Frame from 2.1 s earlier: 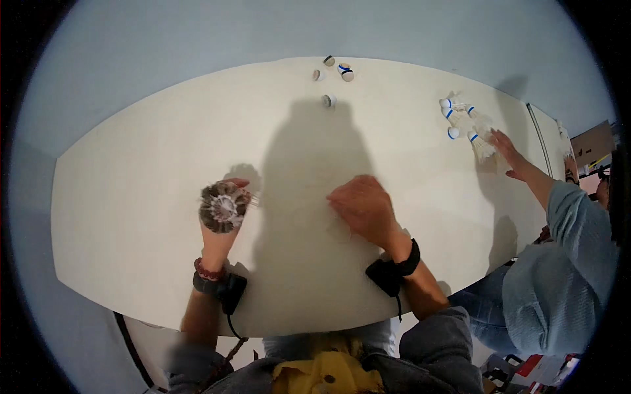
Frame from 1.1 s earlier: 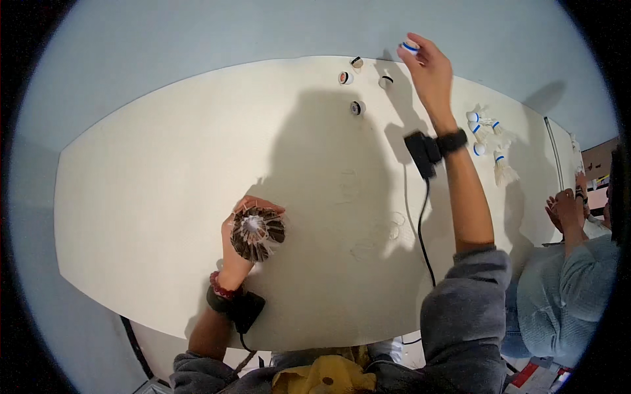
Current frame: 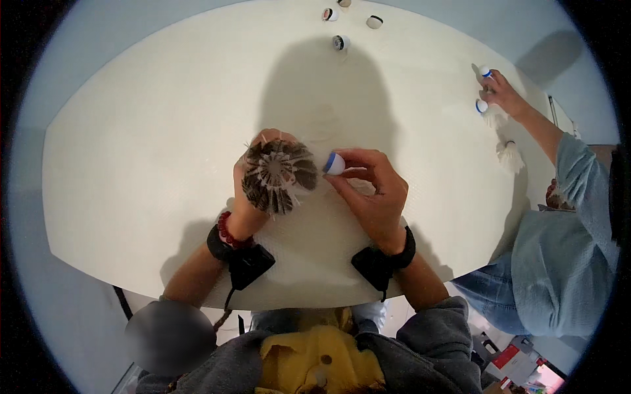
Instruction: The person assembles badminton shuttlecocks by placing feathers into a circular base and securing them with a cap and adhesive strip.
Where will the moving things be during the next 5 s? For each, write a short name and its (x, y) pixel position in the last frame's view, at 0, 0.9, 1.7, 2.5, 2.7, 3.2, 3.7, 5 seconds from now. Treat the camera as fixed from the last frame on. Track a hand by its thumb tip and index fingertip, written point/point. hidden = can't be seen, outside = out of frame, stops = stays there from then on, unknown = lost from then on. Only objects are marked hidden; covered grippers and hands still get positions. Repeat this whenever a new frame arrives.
grey-brown feathered shuttlecock: (278, 175) (293, 171) (252, 129) (271, 133) (294, 154) (277, 148) (294, 161) (324, 175)
white shuttlecock cap with blue band: (334, 164) (342, 171) (385, 181) stops
white plastic shuttlecock frame: (317, 163) hidden (377, 177) (377, 177) (377, 177) (377, 177) (377, 177) hidden
left hand: (295, 164)/(293, 145) (302, 177)/(307, 150) (287, 133)/(283, 130) (298, 141)/(292, 135) (305, 166)/(302, 149) (302, 162)/(297, 135) (328, 183)/(326, 173) (306, 179)/(321, 150)
right hand: (335, 177)/(340, 154) (336, 180)/(334, 153) (392, 164)/(394, 141) (364, 180)/(359, 166) (368, 171)/(363, 165) (362, 180)/(366, 181) (342, 227)/(346, 214) (341, 164)/(347, 156)

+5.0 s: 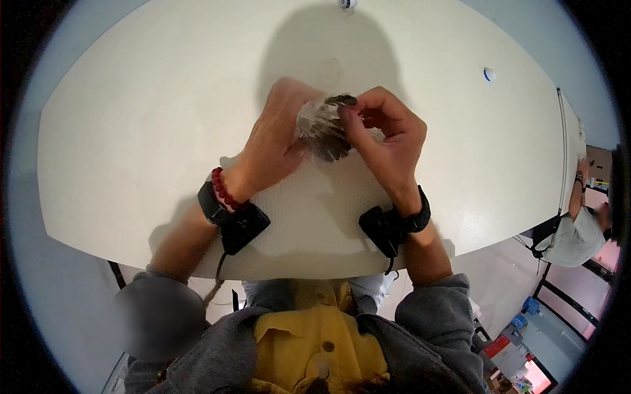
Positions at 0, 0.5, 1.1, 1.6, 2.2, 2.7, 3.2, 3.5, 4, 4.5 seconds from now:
grey-brown feathered shuttlecock: (323, 127) (323, 125) (323, 122) (324, 122) (322, 123) (323, 124) (323, 118) (321, 115) (309, 116) (296, 115)
white feather: (333, 112) (337, 113) (342, 114) (341, 111) (339, 111) (336, 112) (336, 113) (345, 116) hidden hidden
left hand: (303, 132)/(320, 98) (310, 131)/(319, 101) (316, 135)/(320, 103) (318, 134)/(324, 113) (317, 132)/(325, 108) (316, 133)/(323, 108) (310, 132)/(323, 107) (312, 136)/(324, 99) (321, 139)/(323, 106) (312, 131)/(313, 109)
right hand: (343, 113)/(349, 105) (344, 115)/(352, 117) (351, 118)/(361, 126) (352, 109)/(364, 121) (351, 110)/(359, 123) (349, 112)/(356, 118) (349, 111)/(353, 121) (359, 114)/(359, 87) (362, 110)/(364, 116) (368, 124)/(370, 81)

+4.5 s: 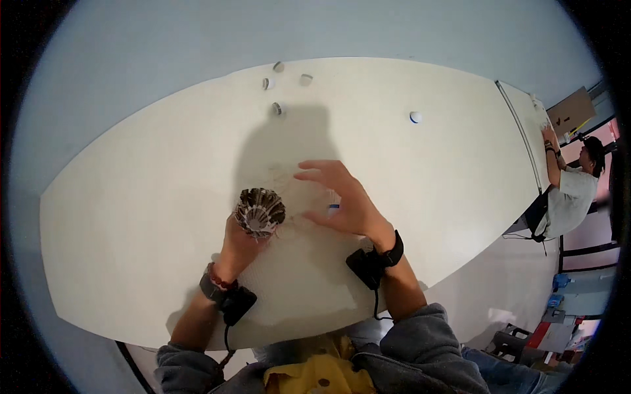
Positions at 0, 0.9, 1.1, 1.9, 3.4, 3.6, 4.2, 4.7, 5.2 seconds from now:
grey-brown feathered shuttlecock: (259, 213) (237, 194) (239, 196) (242, 200) (243, 191) (235, 190) (247, 193) (256, 197) (249, 198)
white feather: hidden hidden hidden (419, 114) (301, 188) (300, 193) (294, 194) (291, 196) (285, 199)
left hand: (274, 222)/(271, 205) (258, 199)/(253, 195) (258, 203)/(254, 195) (258, 205)/(254, 196) (266, 207)/(266, 203) (262, 205)/(262, 205) (269, 207)/(270, 211) (279, 213)/(280, 194) (275, 214)/(273, 196)
right hand: (312, 207)/(302, 175) (442, 114)/(449, 100) (444, 111)/(450, 100) (429, 107)/(426, 113) (285, 195)/(283, 195) (288, 195)/(283, 195) (285, 201)/(280, 198) (286, 203)/(285, 200) (282, 209)/(278, 198)

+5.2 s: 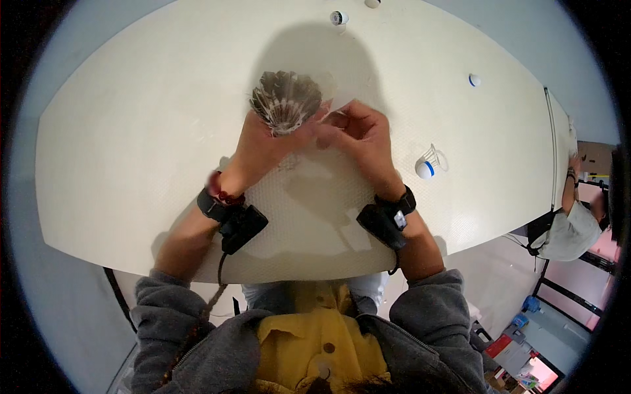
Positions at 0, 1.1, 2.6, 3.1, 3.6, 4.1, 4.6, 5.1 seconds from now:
grey-brown feathered shuttlecock: (286, 102) (292, 108) (305, 123) (310, 109) (314, 113) (318, 119) (320, 123) (317, 126)
white feather: (331, 112) (332, 118) (385, 104) (388, 100) (347, 108) (357, 107) (348, 103) (345, 104)
left hand: (315, 127)/(316, 107) (312, 133)/(309, 110) (305, 131)/(309, 105) (299, 127)/(305, 91) (302, 129)/(314, 90) (308, 134)/(315, 91) (308, 139)/(320, 104) (309, 140)/(315, 108)
right hand: (325, 123)/(322, 110) (338, 117)/(338, 111) (367, 101)/(364, 97) (381, 102)/(378, 97) (343, 114)/(353, 106) (347, 111)/(357, 104) (347, 108)/(355, 101) (348, 111)/(351, 107)

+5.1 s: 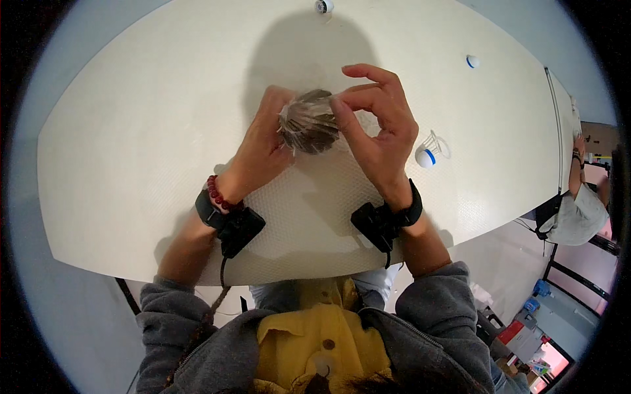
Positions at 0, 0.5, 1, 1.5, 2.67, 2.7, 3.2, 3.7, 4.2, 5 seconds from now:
grey-brown feathered shuttlecock: (308, 122) (303, 124) (302, 126) (302, 126) (310, 118) (310, 118) (310, 119) (300, 111) (304, 118) (476, 84)
left hand: (302, 138)/(304, 104) (307, 139)/(304, 104) (303, 140)/(305, 108) (306, 138)/(305, 107) (300, 137)/(306, 109) (300, 137)/(306, 110) (301, 139)/(306, 114) (309, 136)/(299, 93) (312, 144)/(307, 99) (292, 112)/(299, 103)
right hand: (336, 105)/(339, 101) (333, 107)/(336, 104) (332, 110)/(339, 107) (330, 113)/(333, 112) (331, 101)/(328, 106) (330, 103)/(329, 107) (323, 111)/(325, 91) (305, 149)/(307, 77) (299, 155)/(306, 75) (444, 77)/(460, 56)

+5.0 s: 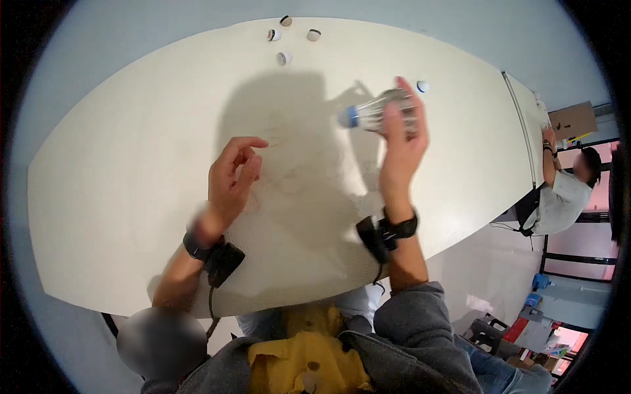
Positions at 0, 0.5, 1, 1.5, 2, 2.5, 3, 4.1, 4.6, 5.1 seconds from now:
grey-brown feathered shuttlecock: (383, 113) (453, 114) (428, 105) stops
white shuttlecock cap with blue band: (384, 183) (384, 183) (384, 183) (385, 184) (320, 156) (272, 166) (274, 165) (275, 168) hidden hidden
white plastic shuttlecock frame: (393, 170) (393, 170) (393, 170) (395, 172) (337, 161) (292, 174) (318, 165) (294, 175) (248, 162) (233, 144)
left hand: (259, 157)/(265, 149) (263, 158)/(267, 162) (268, 158)/(272, 162) (267, 158)/(271, 162) (273, 168)/(280, 158) (275, 169)/(279, 157) (254, 155)/(274, 155) (280, 184)/(282, 158) (239, 163)/(257, 155) (241, 157)/(246, 141)
right hand: (384, 108)/(400, 85) (459, 114)/(456, 114) (457, 113)/(464, 111) (389, 193)/(405, 156) (312, 168)/(335, 147) (285, 179)/(284, 165) (307, 174)/(311, 158) (286, 184)/(286, 149) (324, 148)/(342, 106) (292, 193)/(299, 120)

